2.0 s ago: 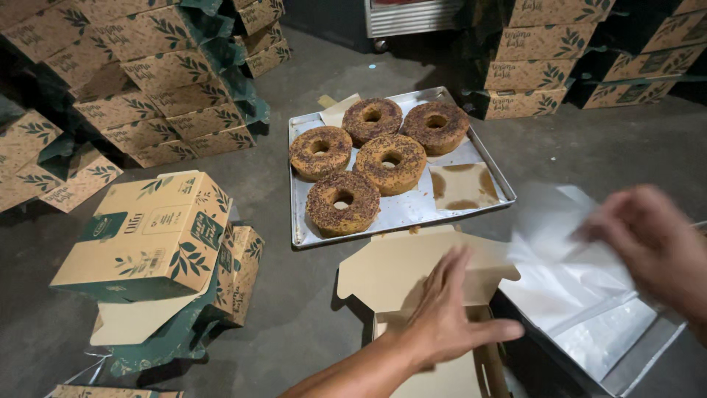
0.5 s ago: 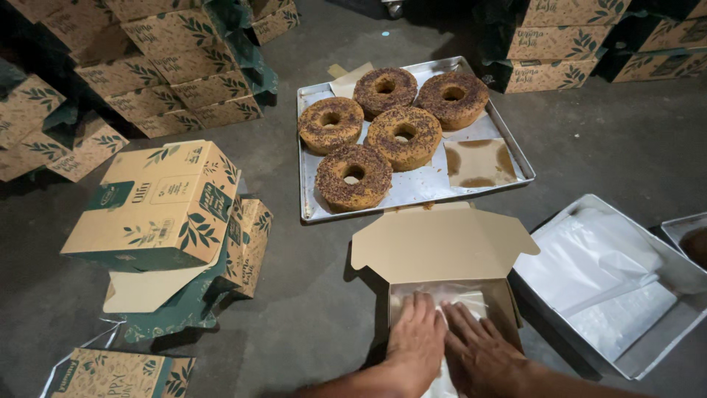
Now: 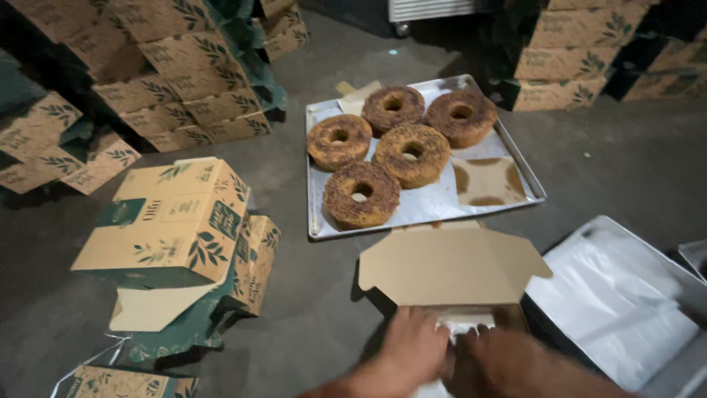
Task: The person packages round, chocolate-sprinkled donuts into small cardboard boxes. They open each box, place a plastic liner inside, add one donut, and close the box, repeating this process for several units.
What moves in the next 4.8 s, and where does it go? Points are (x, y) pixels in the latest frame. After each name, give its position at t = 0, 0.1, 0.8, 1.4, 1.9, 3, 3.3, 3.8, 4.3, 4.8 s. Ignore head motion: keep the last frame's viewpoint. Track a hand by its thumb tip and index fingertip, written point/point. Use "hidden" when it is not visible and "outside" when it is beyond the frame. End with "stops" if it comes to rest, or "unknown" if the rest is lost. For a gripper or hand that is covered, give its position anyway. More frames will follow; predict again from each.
kraft and green cardboard box: (455, 307) (455, 307) (455, 307) (455, 307) (455, 307) (455, 307) (455, 307) (458, 319) (440, 279) (454, 331)
chocolate-sprinkled donut: (361, 195) (361, 195) (359, 193) (352, 178) (355, 179) (477, 378) (488, 368) stops
left hand: (437, 347)/(434, 324) (421, 281)/(411, 271) (320, 168)/(334, 192) (306, 149)/(322, 164) (315, 152)/(325, 169) (415, 331)/(403, 345) (390, 301)/(384, 327) (387, 299)/(389, 294) (356, 247)/(355, 241) (354, 309)/(359, 281)
right hand: (477, 360)/(461, 334) (463, 312)/(459, 297) (384, 168)/(377, 182) (390, 155)/(375, 168) (399, 156)/(385, 167) (503, 345)/(508, 340) (538, 302)/(540, 305) (532, 263)/(531, 249) (511, 227)/(515, 217) (571, 184)/(511, 213)

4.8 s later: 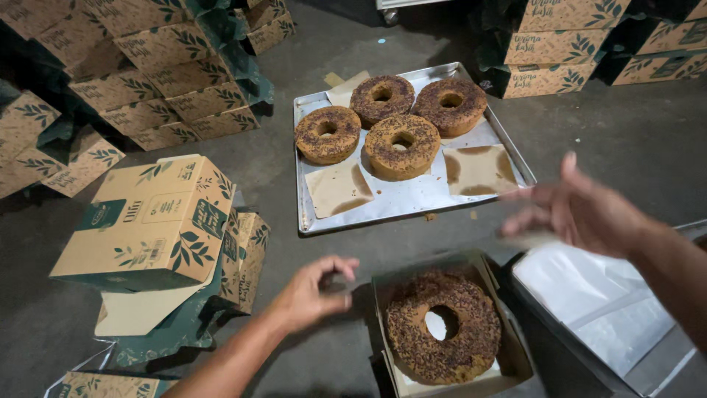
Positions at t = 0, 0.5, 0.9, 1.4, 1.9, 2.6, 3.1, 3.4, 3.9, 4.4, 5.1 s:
kraft and green cardboard box: (447, 321) (416, 323) (372, 297) (366, 297) (378, 296) (422, 279) (467, 270) stops
left hand: (347, 303)/(351, 274) (385, 310)/(362, 291) (336, 282)/(320, 263) (328, 280)/(317, 265) (341, 282)/(326, 269) (382, 286)/(367, 282) (403, 288)/(395, 266) (404, 300)/(390, 268) (406, 294)/(388, 269) (405, 292)/(387, 268) (405, 286)/(391, 271)
right hand: (560, 169)/(502, 200) (462, 327)/(459, 291) (448, 312)/(435, 261) (437, 329)/(427, 283) (454, 323)/(438, 284) (437, 307)/(420, 259) (432, 341)/(411, 302) (432, 331)/(416, 307) (438, 335)/(415, 302) (442, 324)/(428, 303) (432, 334)/(418, 305)

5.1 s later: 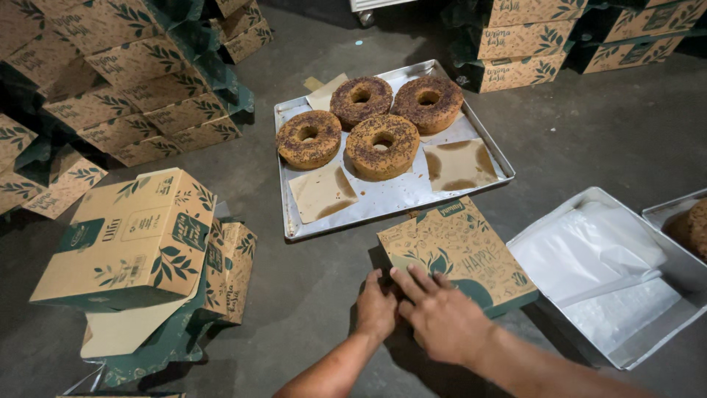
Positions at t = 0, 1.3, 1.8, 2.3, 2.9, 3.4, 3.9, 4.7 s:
kraft and green cardboard box: (455, 261) (419, 275) (309, 278) outside outside outside stops
kraft and green cardboard box: (128, 241) (128, 241) (128, 241) (128, 241) (128, 241) (128, 241) (218, 217) (388, 276)
left hand: (394, 284)/(380, 271) (384, 272)/(376, 250) (275, 275)/(256, 260) outside outside (32, 285)/outside (189, 218)/(150, 219) (312, 242)/(294, 215)
right hand: (421, 330)/(406, 302) (457, 267)/(460, 239) (374, 245)/(361, 214) (87, 366)/(72, 311) (206, 376)/(190, 346) (299, 237)/(303, 220) (287, 203)/(284, 193) (462, 213)/(447, 183)

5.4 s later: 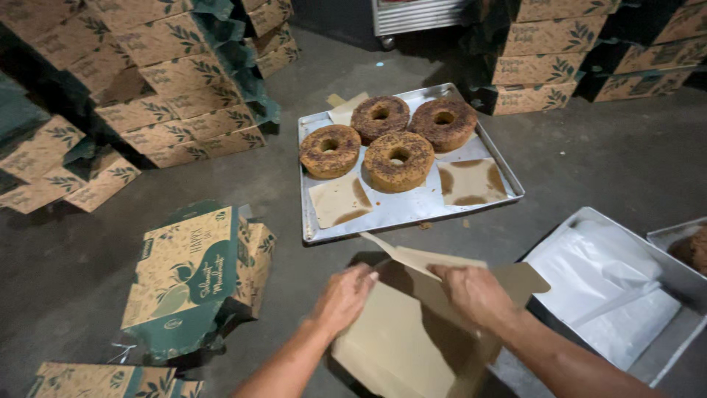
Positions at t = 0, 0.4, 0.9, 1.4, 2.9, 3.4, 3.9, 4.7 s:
kraft and green cardboard box: (425, 326) (442, 315) (421, 315) stops
clear plastic liner: hidden (591, 277) (538, 263) (537, 255) (481, 321) (420, 330) (465, 333) (424, 350)
square metal tin: (608, 293) (615, 288) (573, 270) (563, 264) stops
left hand: (373, 277)/(368, 277) (380, 337)/(370, 357) (370, 360)/(379, 371) (507, 259)/(485, 242) (451, 260)/(454, 244) (380, 303)/(372, 280) (410, 333)/(407, 319) (380, 343)/(376, 321)
right hand: (441, 292)/(434, 265) (540, 292)/(577, 248) (527, 262)/(521, 258) (578, 216)/(569, 213) (504, 270)/(479, 240) (454, 312)/(454, 310) (474, 290)/(476, 298) (442, 377)/(429, 355)

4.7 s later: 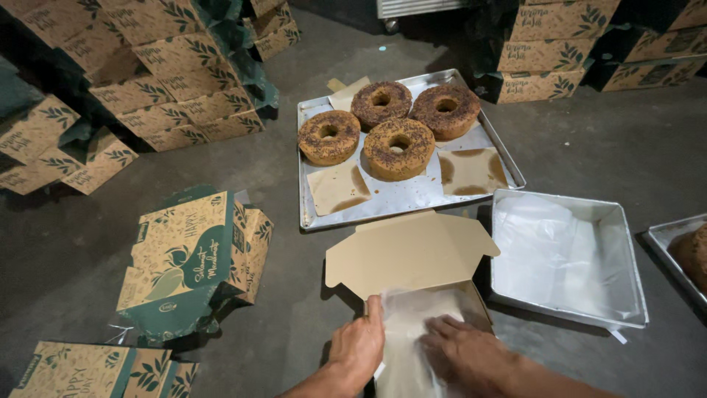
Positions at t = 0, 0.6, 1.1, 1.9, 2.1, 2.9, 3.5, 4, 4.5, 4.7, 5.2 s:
clear plastic liner: (420, 337) (422, 353) (420, 343) hidden hidden hidden (395, 333) stops
chocolate-sprinkled donut: (399, 148) (399, 148) (399, 148) (397, 147) (399, 149) (407, 154) (437, 134) (449, 326) (437, 351) (437, 349) (439, 361)
stained brown paper square: hidden hidden hidden hidden hidden (383, 169) (365, 178) stops
left hand: (376, 330)/(373, 309) (402, 379)/(413, 322) outside/(425, 337) (388, 214)/(387, 202) (386, 195)/(384, 192) (374, 155)/(381, 166) (350, 179)/(330, 183) (351, 244)/(327, 240) (350, 250)/(353, 240) (345, 253)/(351, 244) (334, 268)/(339, 251)
right hand: (437, 364)/(424, 342) (451, 348)/(439, 329) (463, 389)/(433, 336) (390, 183)/(382, 138) (379, 182)/(374, 140) (393, 155)/(398, 130) (440, 127)/(441, 121) (467, 345)/(422, 297) (420, 391)/(405, 356) (447, 377)/(431, 359) (480, 252)/(477, 262)

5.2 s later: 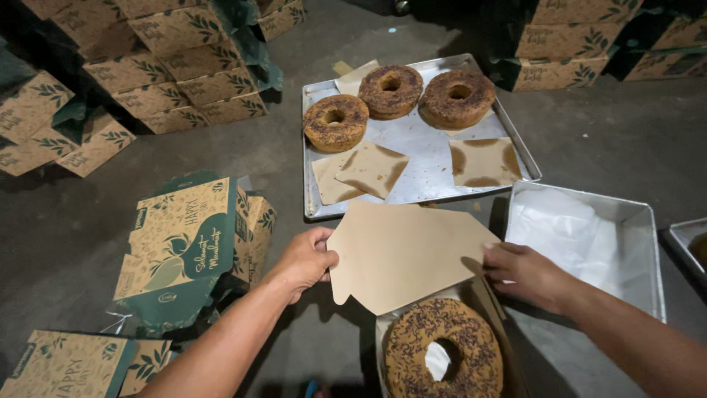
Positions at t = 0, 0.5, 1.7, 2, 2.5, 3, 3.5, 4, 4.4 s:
kraft and green cardboard box: (425, 298) (417, 250) (377, 274) (381, 275) (398, 271) (407, 269) (443, 258) stops
left hand: (339, 258)/(345, 241) (315, 237)/(318, 221) (339, 266)/(308, 236) (341, 268)/(310, 236) (362, 278)/(327, 246) (363, 265)/(359, 267) (388, 268)/(385, 261) (384, 276)/(380, 263) (385, 271)/(380, 265)
right hand: (491, 244)/(486, 254) (541, 203)/(489, 228) (426, 307)/(419, 262) (428, 307)/(419, 262) (457, 267)/(443, 267) (422, 301)/(410, 254) (398, 307)/(394, 278) (397, 305)/(398, 277) (400, 301)/(400, 277)

